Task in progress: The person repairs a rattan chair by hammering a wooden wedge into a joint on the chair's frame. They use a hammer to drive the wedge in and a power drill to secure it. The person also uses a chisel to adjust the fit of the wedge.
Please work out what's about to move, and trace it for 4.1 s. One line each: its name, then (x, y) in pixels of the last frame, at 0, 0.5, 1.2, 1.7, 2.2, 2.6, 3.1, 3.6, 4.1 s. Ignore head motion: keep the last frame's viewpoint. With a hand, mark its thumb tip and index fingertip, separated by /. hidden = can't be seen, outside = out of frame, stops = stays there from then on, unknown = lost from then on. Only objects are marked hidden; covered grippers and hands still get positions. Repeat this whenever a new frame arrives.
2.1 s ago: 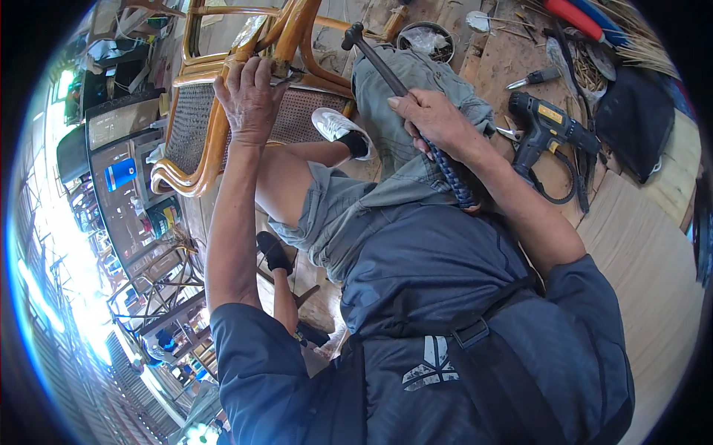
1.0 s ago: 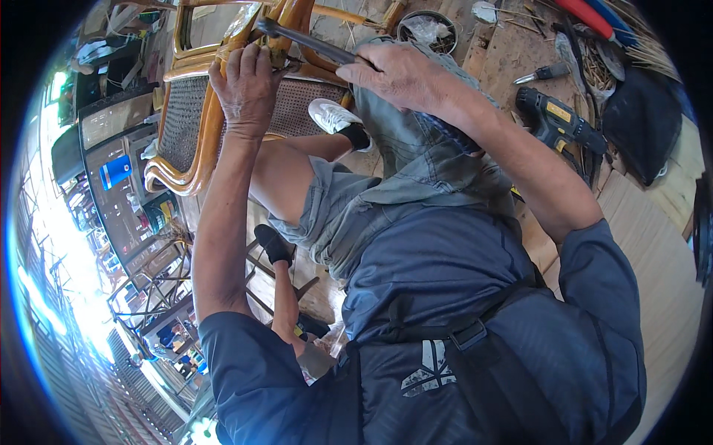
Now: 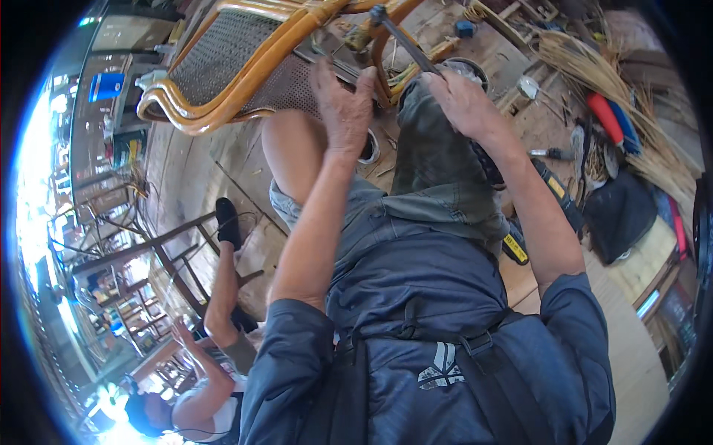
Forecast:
hammer with black wrapped handle: (437, 80) (434, 77) (454, 76) (466, 63) (473, 71) (487, 75) (499, 82) (495, 82) (481, 86)
left hand: (369, 70)/(339, 55) (374, 34)/(361, 32) (392, 37)/(366, 35) (383, 39)/(365, 32) (397, 42)/(365, 33) (398, 41)/(365, 30) (414, 44)/(389, 29) (407, 46)/(381, 33) (401, 49)/(363, 39)
right hand: (426, 76)/(437, 87) (443, 78)/(451, 100) (456, 84)/(463, 102) (462, 78)/(473, 90) (470, 85)/(483, 96) (473, 85)/(490, 98) (477, 91)/(493, 106) (479, 90)/(493, 107) (474, 96)/(489, 105)

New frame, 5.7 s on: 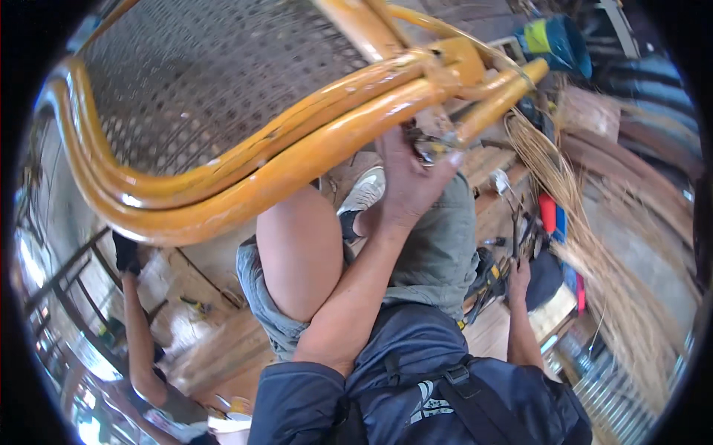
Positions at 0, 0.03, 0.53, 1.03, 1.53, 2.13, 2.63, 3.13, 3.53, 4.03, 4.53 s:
black-handled chisel knife: hidden hidden hidden hidden hidden hidden (503, 240) (519, 225) (532, 212) (518, 177) (497, 140)
left hand: (452, 155)/(403, 100) (453, 155)/(404, 101) (476, 166)/(436, 107) (484, 179)/(460, 131) (477, 193)/(462, 152) (450, 160)/(393, 106) (426, 138)/(373, 100) (431, 140)/(379, 100) (448, 152)/(398, 99) (471, 167)/(433, 113) (458, 139)/(394, 91)
right hand: (513, 259)/(518, 256) (512, 259)/(517, 256) (519, 259)/(522, 254) (491, 236)/(500, 219) (461, 225)/(482, 205) (465, 224)/(484, 204) (538, 250)/(538, 242) (495, 242)/(499, 228) (527, 222)/(528, 209) (525, 207)/(521, 167) (503, 147)/(497, 121)

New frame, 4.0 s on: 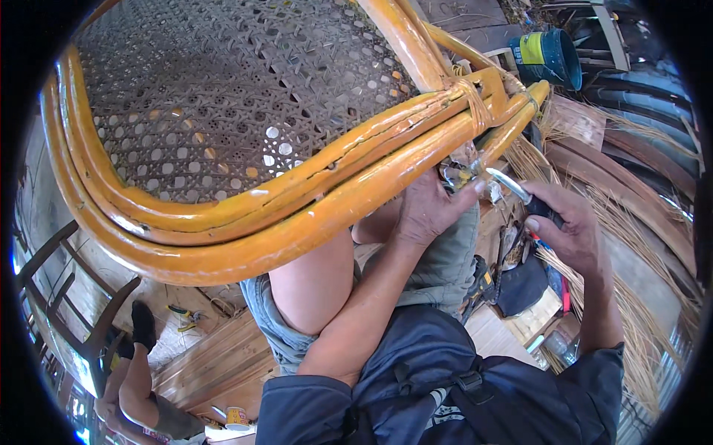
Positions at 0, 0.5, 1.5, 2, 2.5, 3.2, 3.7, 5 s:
black-handled chisel knife: (528, 200) (516, 167) (496, 130) hidden hidden hidden (507, 143) (503, 233)
left hand: (483, 187)/(451, 132) (472, 159)/(415, 106) (466, 175)/(415, 125) (434, 181)/(410, 144) (428, 186)/(421, 149) (400, 167)/(387, 147) (396, 159)/(376, 147) (340, 243)/(327, 243)
right hand: (531, 226)/(528, 189) (516, 171)/(510, 145) (466, 124)/(474, 99) (452, 117)/(470, 100) (445, 109)/(469, 91) (470, 130)/(485, 114) (477, 138)/(481, 107) (491, 235)/(498, 229)

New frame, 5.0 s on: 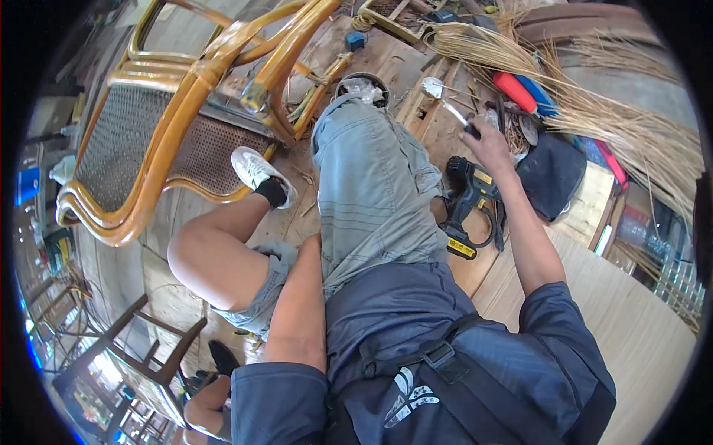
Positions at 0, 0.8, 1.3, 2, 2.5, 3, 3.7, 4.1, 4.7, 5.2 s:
hammer with black wrapped handle: (501, 128) (501, 128) (501, 128) (495, 161) (495, 162) (496, 121) (358, 81) (362, 84) (330, 135) (312, 126)
black-handled chisel knife: (465, 122) (457, 142) (456, 141) (467, 142) stops
left hand: (340, 219)/(333, 223) (227, 121)/(230, 113) (231, 115)/(229, 113) (233, 108)/(240, 116) (242, 108)/(243, 107) (305, 96)/(273, 88) (311, 66)/(264, 77) (306, 63)/(263, 75) (315, 63)/(267, 76) (312, 65)/(264, 78)
right hand: (460, 133)/(470, 125) (460, 153)/(461, 137) (461, 155)/(463, 138) (484, 149)/(488, 140) (490, 145)/(496, 136) (488, 114)/(484, 98) (382, 116)/(385, 97) (378, 105)/(380, 83) (357, 140)/(352, 111) (349, 143)/(355, 113)

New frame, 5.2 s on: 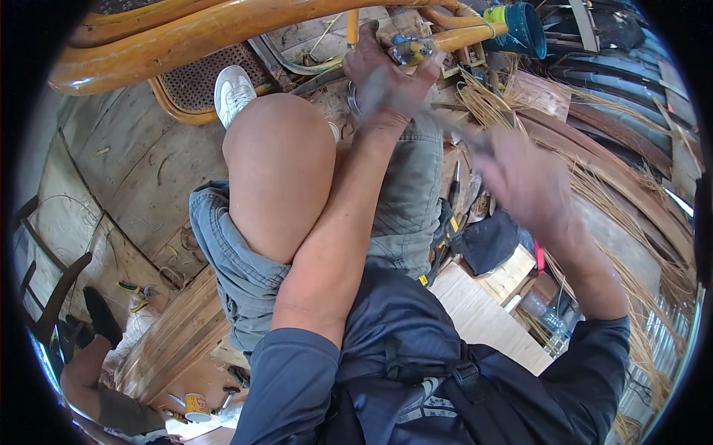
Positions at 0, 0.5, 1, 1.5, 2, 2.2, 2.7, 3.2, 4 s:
hammer with black wrapped handle: (468, 139) (495, 109) (467, 177) (535, 156) (488, 221) (472, 240) (434, 256) (441, 257) (448, 256)
clear plastic bag: (394, 94) (394, 94) (394, 94) (394, 94) (394, 94) (394, 94) (394, 94) (394, 94) (367, 94)
left hand: (442, 64)/(375, 26) (444, 63)/(382, 26) (446, 68)/(377, 28) (444, 65)/(379, 27) (438, 63)/(376, 26) (425, 54)/(376, 19) (371, 42)/(338, 23) (250, 170)/(246, 176) (261, 205)/(256, 213)
right hand: (475, 172)/(494, 155) (491, 149)/(512, 132) (479, 172)/(502, 162) (526, 154)/(512, 164) (491, 202)/(483, 215) (475, 224)/(472, 233) (443, 254)/(450, 253) (467, 243)/(475, 240) (360, 104)/(364, 103)

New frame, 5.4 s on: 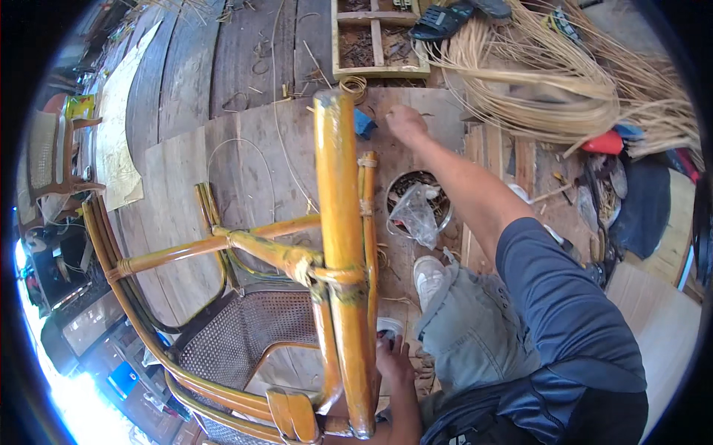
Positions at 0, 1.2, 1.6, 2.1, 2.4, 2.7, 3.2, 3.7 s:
wooden compartment tray: (379, 33) (384, 51) (390, 77) stops
small metal nail: hidden hidden hidden hidden (401, 96) (404, 98) (432, 190) (474, 416)
left hand: (381, 342)/(385, 333) (357, 343)/(359, 324) (354, 348)/(358, 328) (354, 352)/(373, 327) (350, 357)/(372, 331) (368, 360)/(372, 340) (418, 365)/(416, 351) (474, 424)/(475, 415)
right hand: (389, 115)/(391, 116) (413, 101)/(413, 102) (420, 134)/(418, 129) (415, 112)/(403, 106) (413, 114)/(403, 109) (414, 101)/(413, 96) (447, 198)/(436, 197) (485, 412)/(475, 404)

